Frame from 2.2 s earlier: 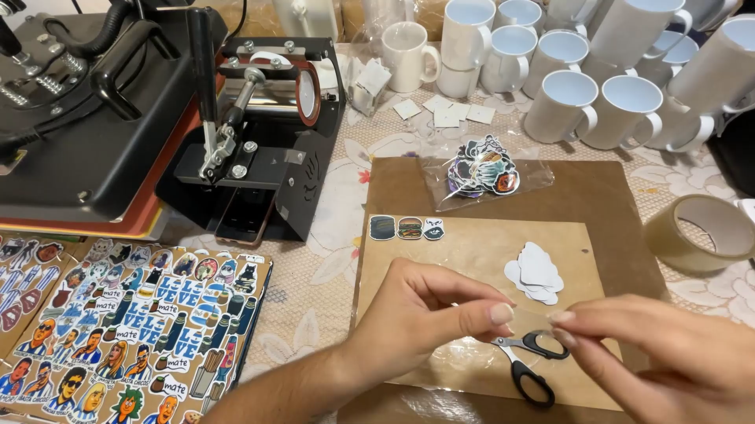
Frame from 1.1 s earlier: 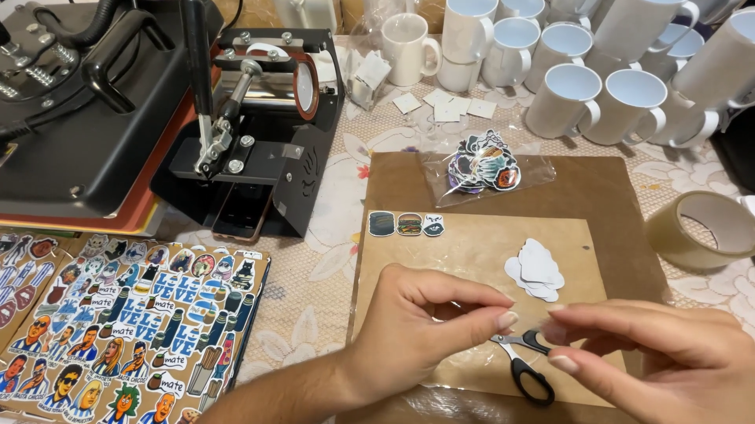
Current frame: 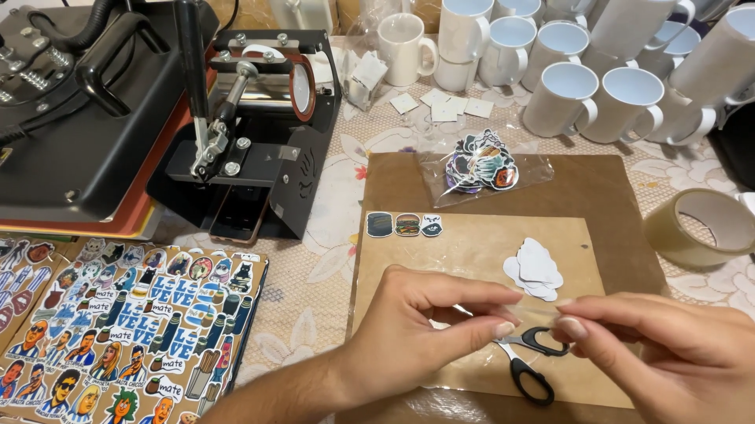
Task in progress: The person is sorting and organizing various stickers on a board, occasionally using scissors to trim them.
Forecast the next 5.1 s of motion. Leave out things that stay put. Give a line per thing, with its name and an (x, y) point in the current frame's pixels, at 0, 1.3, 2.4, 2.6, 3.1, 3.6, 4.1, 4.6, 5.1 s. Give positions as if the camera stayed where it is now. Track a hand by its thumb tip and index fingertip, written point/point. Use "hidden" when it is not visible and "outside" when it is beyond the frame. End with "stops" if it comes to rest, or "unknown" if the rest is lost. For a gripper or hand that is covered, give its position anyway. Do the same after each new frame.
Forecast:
strip of clear tape: (537, 309) (516, 321) (518, 323) (514, 335) (512, 315) (516, 299) (532, 301) (515, 293) (521, 294)
left hand: (507, 331)/(518, 295) (504, 317)/(497, 313) (505, 327)/(493, 309) (510, 340)/(497, 304) (508, 329)/(492, 297) (504, 306)/(509, 290) (515, 333)/(518, 289) (500, 301)/(504, 285) (504, 301)/(510, 290)
right hand: (565, 322)/(564, 305) (539, 345)/(531, 320) (560, 320)/(551, 294) (524, 363)/(526, 310) (545, 334)/(534, 313) (546, 326)/(537, 304) (560, 319)/(555, 305) (556, 344)/(555, 243) (532, 384)/(515, 340)

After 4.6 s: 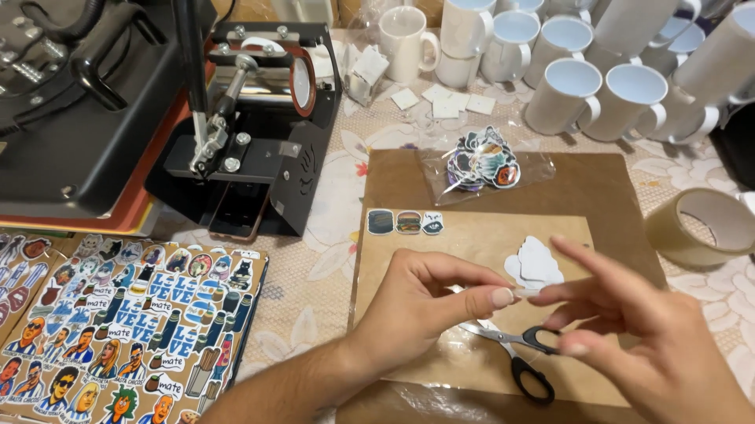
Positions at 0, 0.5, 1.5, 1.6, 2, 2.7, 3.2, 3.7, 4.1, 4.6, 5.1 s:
black-handled scissors: (503, 338) (509, 340) (540, 337) (543, 337) (544, 333) (496, 356) (475, 369) stops
yellow rectangular sticker: hidden hidden hidden hidden hidden hidden (542, 261) (569, 260) (539, 286) (569, 384) (567, 411)
left hand: (506, 300)/(511, 284) (511, 300)/(516, 289) (522, 312)/(527, 301) (522, 308)/(528, 301) (528, 323)/(505, 287) (512, 298)/(518, 267) (495, 298)/(493, 240) (497, 300)/(490, 226) (483, 283)/(475, 212) (548, 419)/(561, 412) outside/(565, 408)
right hand: (560, 344)/(561, 243) (533, 383)/(517, 338) (490, 385)/(522, 382) (496, 378)/(527, 385) (544, 332)/(550, 343) (504, 398)/(497, 344) (555, 303)/(543, 276) (588, 279)/(585, 267) (557, 296)/(549, 260) (578, 365)/(584, 372) (589, 387)/(583, 395)

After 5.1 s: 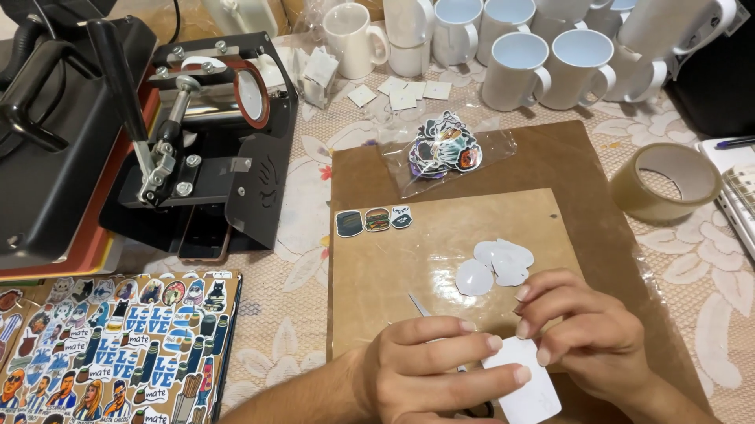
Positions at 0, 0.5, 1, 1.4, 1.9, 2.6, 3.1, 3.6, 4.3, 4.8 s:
strip of clear tape: hidden hidden hidden hidden hidden hidden hidden (414, 185) (408, 202) (413, 202)
yellow rectangular sticker: (521, 380) (520, 379) (513, 367) (461, 297) (440, 207) (430, 213) stops
left hand: (478, 411)/(515, 379) (504, 409)/(520, 413) (491, 359)/(505, 308) (449, 304)/(431, 171) (381, 216)/(339, 158) (415, 236)/(406, 184) (414, 228)/(402, 177) (400, 211)/(398, 177) (412, 214)/(417, 184) (405, 208)/(401, 189)
right hand: (545, 354)/(543, 361) (540, 354)/(540, 359) (523, 350)/(525, 352) (486, 296)/(481, 279) (456, 209)/(459, 180) (445, 211)/(457, 181) (428, 213)/(451, 190) (434, 189)/(434, 173) (424, 200)/(426, 191) (426, 208)/(430, 202)

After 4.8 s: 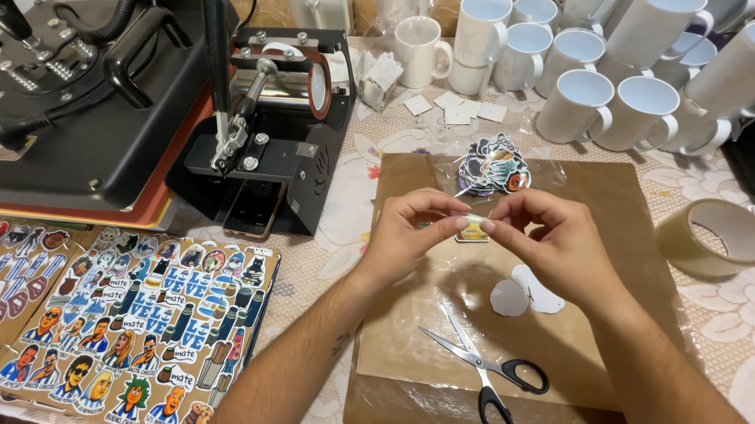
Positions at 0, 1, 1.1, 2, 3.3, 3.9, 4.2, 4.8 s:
black-handled scissors: (479, 363) (492, 368) (497, 364) (525, 319) (485, 373) stops
strip of clear tape: (475, 219) (476, 225) (480, 232) (521, 275) (506, 231) hidden hidden hidden
green tea bag sticker: hidden hidden hidden hidden hidden hidden (544, 283) (569, 277)
white sticker with brown drawing: hidden hidden hidden hidden hidden (552, 278) (573, 275) (584, 336)
left hand: (469, 223)/(466, 205) (466, 225)/(464, 217) (473, 235)/(472, 227) (507, 278)/(510, 270) (494, 271)/(496, 226) (492, 268)/(486, 208) (509, 281)/(499, 217) (563, 362)/(576, 367)
right hand: (487, 227)/(492, 222) (510, 407)/(504, 375) (513, 405)/(501, 376) (487, 350)/(510, 357) (520, 382)/(497, 372) (563, 298)/(551, 273) (589, 275)/(583, 273) (601, 377)/(587, 351)

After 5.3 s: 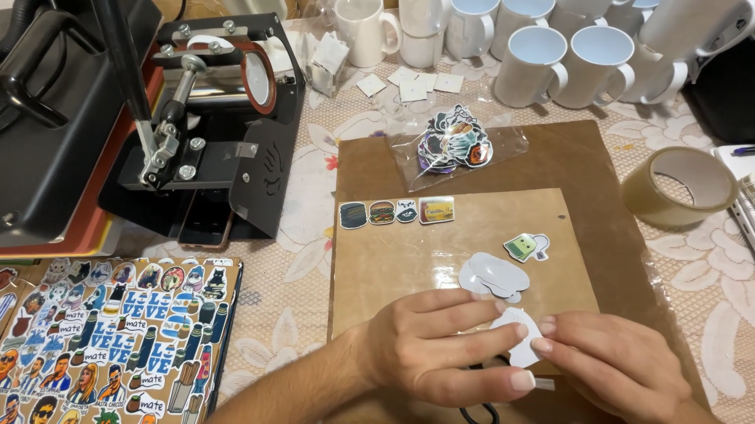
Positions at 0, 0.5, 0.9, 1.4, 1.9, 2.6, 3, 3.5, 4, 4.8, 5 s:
green tea bag sticker: (525, 246) (525, 246) (525, 246) (528, 288) (522, 338) (521, 338) (515, 333) (480, 222) (463, 212) stops
white sticker with brown drawing: (519, 334) (504, 332) (494, 329) stops
left hand: (508, 372)/(521, 378) (491, 348)/(511, 338) (454, 293)/(465, 267) (491, 343)/(510, 327) (508, 376)/(507, 374) (517, 354)/(524, 360) (490, 328)/(447, 257) (453, 267)/(431, 190) (462, 288)/(447, 204) stops
right hand: (556, 361)/(540, 338) (527, 322)/(522, 309) (537, 256)/(559, 223) (545, 300)/(552, 298) (559, 364)/(532, 344) (565, 373)/(534, 351) (559, 372)/(528, 347) (493, 216)/(499, 177) (476, 210)/(486, 177) (478, 210)/(485, 181) (474, 210)/(487, 184)

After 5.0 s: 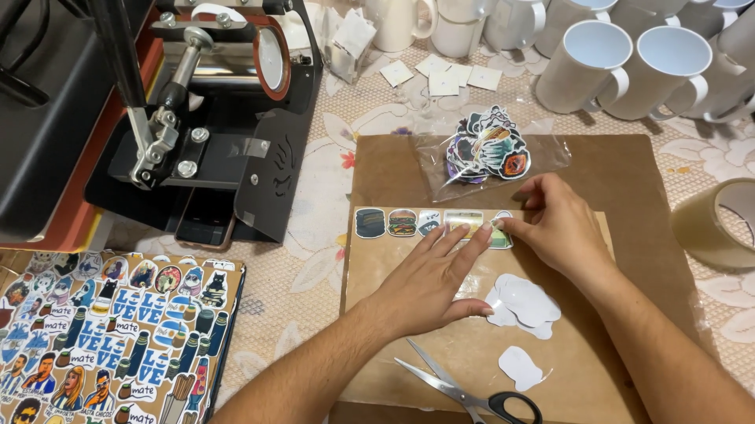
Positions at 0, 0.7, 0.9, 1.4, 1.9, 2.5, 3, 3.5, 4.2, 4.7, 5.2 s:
black-handled scissors: (464, 398) (464, 398) (464, 398) (464, 398) (463, 390) outside (700, 359) (696, 345) (534, 391) (546, 376) (538, 351)
strip of clear tape: hidden hidden hidden hidden (471, 241) (519, 289) (571, 370) (557, 374) (535, 384) (559, 366) (541, 348)
small tapered white-backed sticker: (590, 232) (590, 232) (580, 227) (526, 335) (466, 416) stops
left hand: (489, 312)/(487, 224) (457, 253)/(464, 234) (450, 251)/(463, 240) (447, 244)/(461, 230) (459, 248)/(466, 237) (487, 305)/(513, 288) (540, 411)/(574, 392) (551, 414)/(544, 389) (511, 390)/(513, 376) (509, 378)/(529, 356) (511, 373)/(512, 347)
right hand: (506, 226)/(522, 197) (612, 195)/(617, 182) (579, 240)/(592, 215) (530, 307)/(520, 314) (484, 420)/(474, 377) outside/(522, 410) (580, 385)/(626, 391) (574, 382)/(625, 385) outside/(498, 400) (477, 420)/(510, 390) (478, 395)/(500, 367)

